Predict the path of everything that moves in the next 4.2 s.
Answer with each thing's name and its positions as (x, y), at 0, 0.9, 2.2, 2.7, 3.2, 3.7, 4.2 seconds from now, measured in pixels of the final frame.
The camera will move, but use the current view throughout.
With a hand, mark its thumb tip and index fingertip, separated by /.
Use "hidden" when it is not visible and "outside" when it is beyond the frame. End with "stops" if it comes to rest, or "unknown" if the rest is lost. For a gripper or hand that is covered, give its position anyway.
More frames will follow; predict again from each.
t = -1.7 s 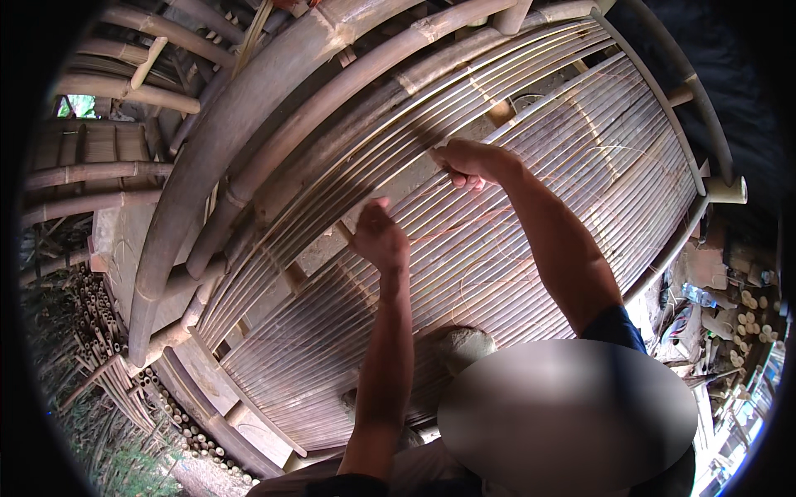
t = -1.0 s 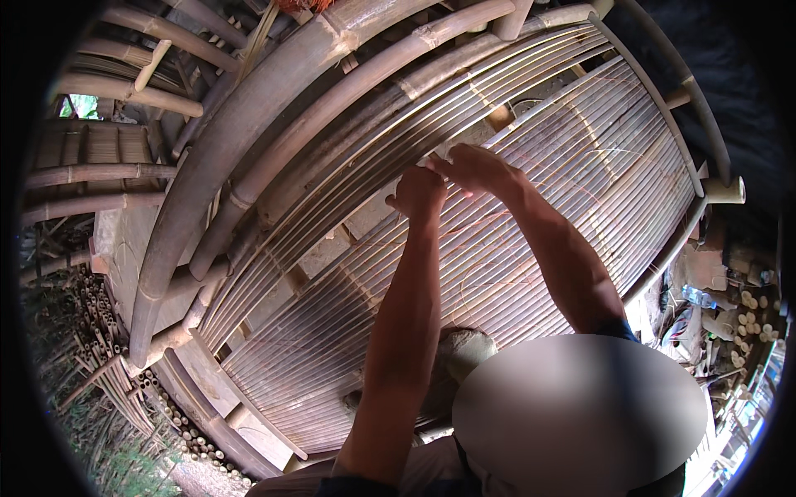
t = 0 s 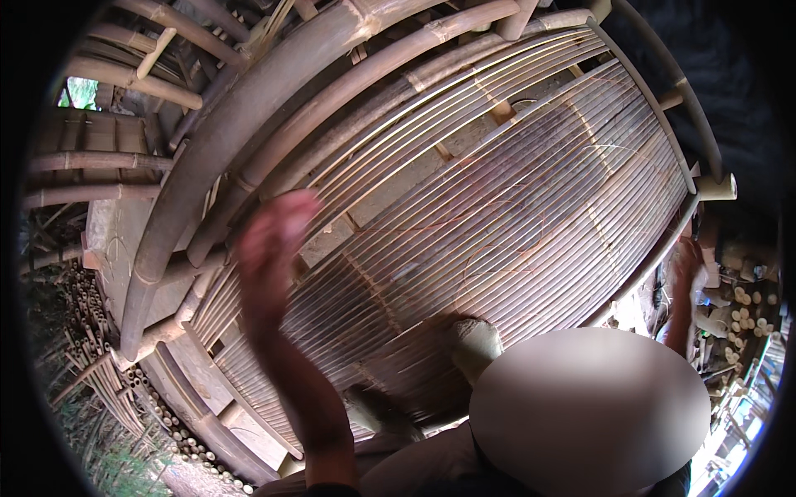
thin orange binding string: (466, 225) (461, 250) (518, 213) (504, 184) (522, 217) hidden hidden
left hand: (283, 221)/(287, 208) (442, 167)/(437, 178) (441, 163)/(436, 177) (445, 167)/(438, 176) (456, 211)/(426, 181) (452, 191)/(415, 169) (539, 95)/(528, 108)
right hand: (650, 238)/(662, 214) (473, 178)/(484, 168) (564, 88)/(547, 78) (577, 163)/(570, 163) (650, 190)/(661, 185) (643, 192)/(660, 190) (642, 197)/(659, 195)

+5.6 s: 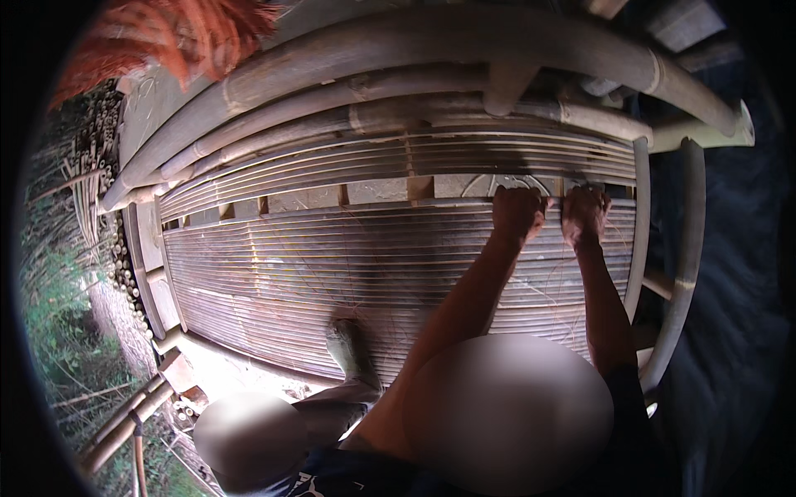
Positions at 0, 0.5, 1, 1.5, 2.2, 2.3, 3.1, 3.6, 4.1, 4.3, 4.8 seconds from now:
thin orange binding string: (556, 255) (548, 248) (550, 250) (547, 249) (582, 210) (645, 253) (581, 207) (657, 276) (597, 240) (596, 243) (560, 247)
left hand: (552, 199)/(532, 205) (555, 196)/(537, 204) (556, 203)/(541, 205) (550, 206)/(545, 205) (538, 195)/(535, 188) (539, 190)/(530, 192) (554, 188)/(550, 190) (557, 192)/(547, 203) (552, 193)/(541, 192) (550, 191)/(534, 189) (548, 206)/(541, 189)
right hand: (567, 194)/(572, 196) (569, 222)/(582, 205) (573, 224)/(578, 220) (593, 236)/(599, 228) (605, 213)/(606, 207) (597, 199)/(597, 192) (600, 196)/(597, 170) (704, 329)/(712, 319) (677, 426)/(690, 414) (620, 285)/(635, 270) (581, 255)/(580, 255)

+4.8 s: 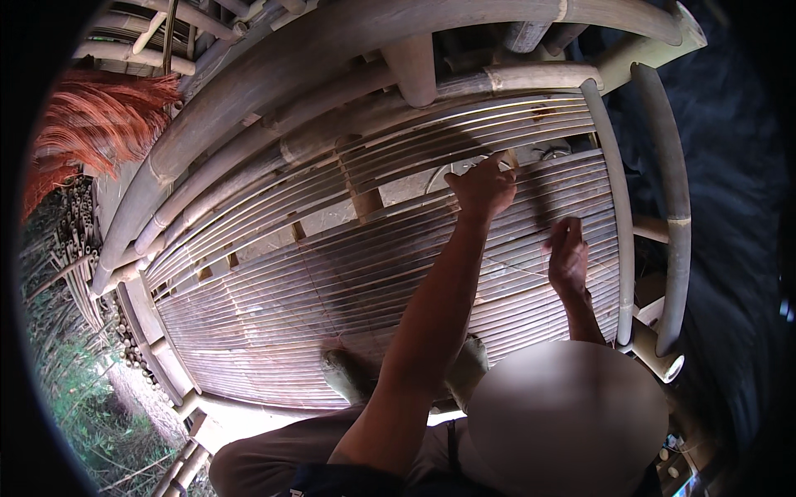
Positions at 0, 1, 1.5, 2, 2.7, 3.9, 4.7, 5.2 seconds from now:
thin orange binding string: (529, 224) (559, 211) (543, 223) (543, 223) (543, 223) (584, 208) (524, 186) (557, 184)
left hand: (509, 184)/(498, 168) (521, 187)/(506, 170) (400, 227)/(382, 205) (436, 191)/(423, 198) (448, 235)/(420, 195) (335, 209)/(334, 212) (516, 167)/(497, 162) (524, 195)/(520, 174)
right hand: (556, 225)/(556, 225) (607, 231)/(603, 224) (684, 271)/(686, 273) (453, 201)/(455, 198) (451, 180)/(451, 176) (737, 207)/(740, 200) (505, 138)/(521, 174) (572, 200)/(580, 166)

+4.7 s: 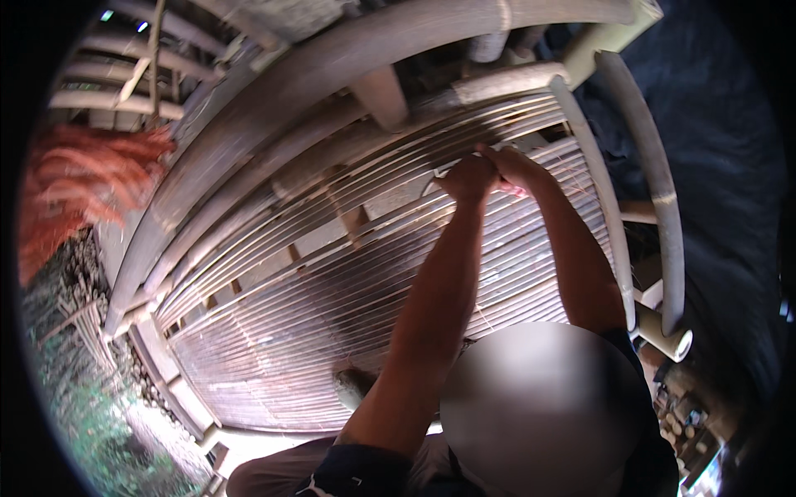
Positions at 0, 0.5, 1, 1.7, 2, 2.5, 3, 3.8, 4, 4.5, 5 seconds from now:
thin orange binding string: hidden hidden hidden hidden hidden hidden hidden hidden hidden (409, 302) (471, 247)
thin orange binding string: (504, 193) (527, 189) (648, 265) (507, 209) (521, 237) (516, 203) (535, 209) (535, 209) (535, 209) (535, 209) hidden
left hand: (495, 175)/(477, 173) (491, 203)/(487, 184) (489, 168)/(476, 181) (494, 170)/(482, 175) (492, 172)/(482, 179) (490, 170)/(478, 178) (494, 191)/(474, 166) (324, 281)/(323, 274) (376, 307)/(373, 301) (277, 339)/(273, 327) (334, 265)/(334, 256)
right hand: (480, 148)/(500, 180) (551, 198)/(553, 164) (737, 343)/(743, 335) (513, 175)/(521, 164) (516, 193)/(519, 205) (547, 213)/(545, 211) (582, 179)/(569, 177) (394, 330)/(388, 303) (366, 354)/(356, 322) (648, 229)/(636, 201) (671, 228)/(677, 204)

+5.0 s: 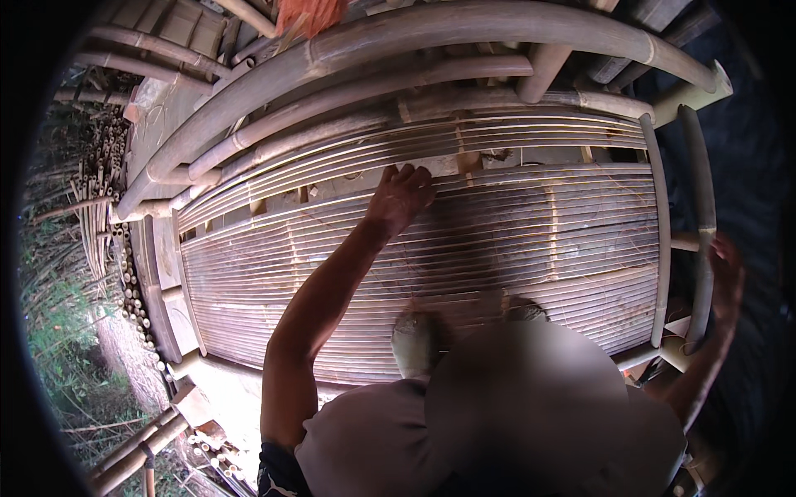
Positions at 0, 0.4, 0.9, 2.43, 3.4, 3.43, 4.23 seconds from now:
thin orange binding string: (547, 230) (453, 232) (539, 229) (401, 243) hidden hidden (451, 250)
left hand: (428, 200)/(432, 191) (439, 214)/(438, 199) (377, 230)/(376, 217) (362, 184)/(365, 180) (397, 191)/(421, 186) (391, 185)/(415, 180) (391, 190)/(392, 182)
right hand: (710, 250)/(717, 234) (480, 256)/(472, 226) unknown

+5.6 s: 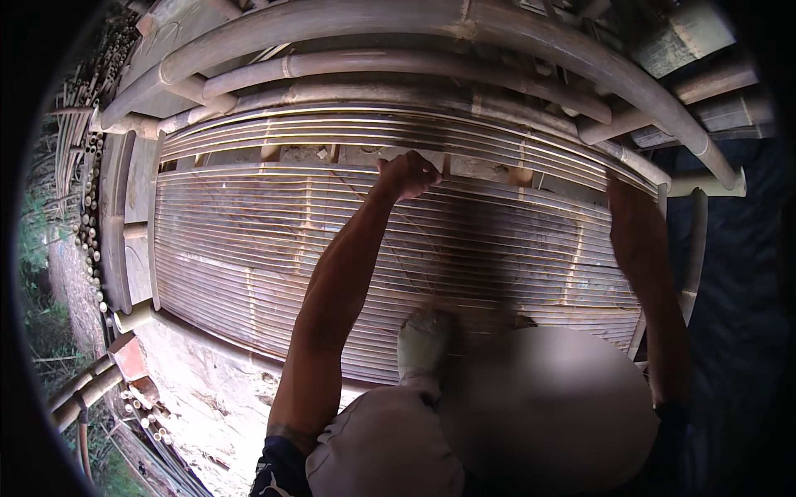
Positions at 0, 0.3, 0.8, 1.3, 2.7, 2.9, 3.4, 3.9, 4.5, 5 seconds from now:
thin orange binding string: (420, 242) (473, 233) (503, 234) (510, 221) stops
thin orange binding string: (352, 189) (352, 189) hidden hidden (334, 204) (355, 201) (633, 346) (745, 291) (334, 179) (316, 175)
left hand: (437, 179)/(435, 181) (427, 177)/(426, 179) (423, 182)/(423, 180) (410, 260)/(409, 222) (320, 171)/(318, 172) (331, 172)/(329, 172) (324, 172)/(319, 174) (331, 173)/(327, 174) (330, 164)/(332, 162) (310, 157)/(313, 155)
right hand: (615, 199)/(613, 177) (565, 304)/(565, 303) (599, 298)/(583, 293) (616, 309)/(624, 306) (359, 227)/(370, 225) (378, 231)/(387, 234) (662, 315)/(674, 315) unknown

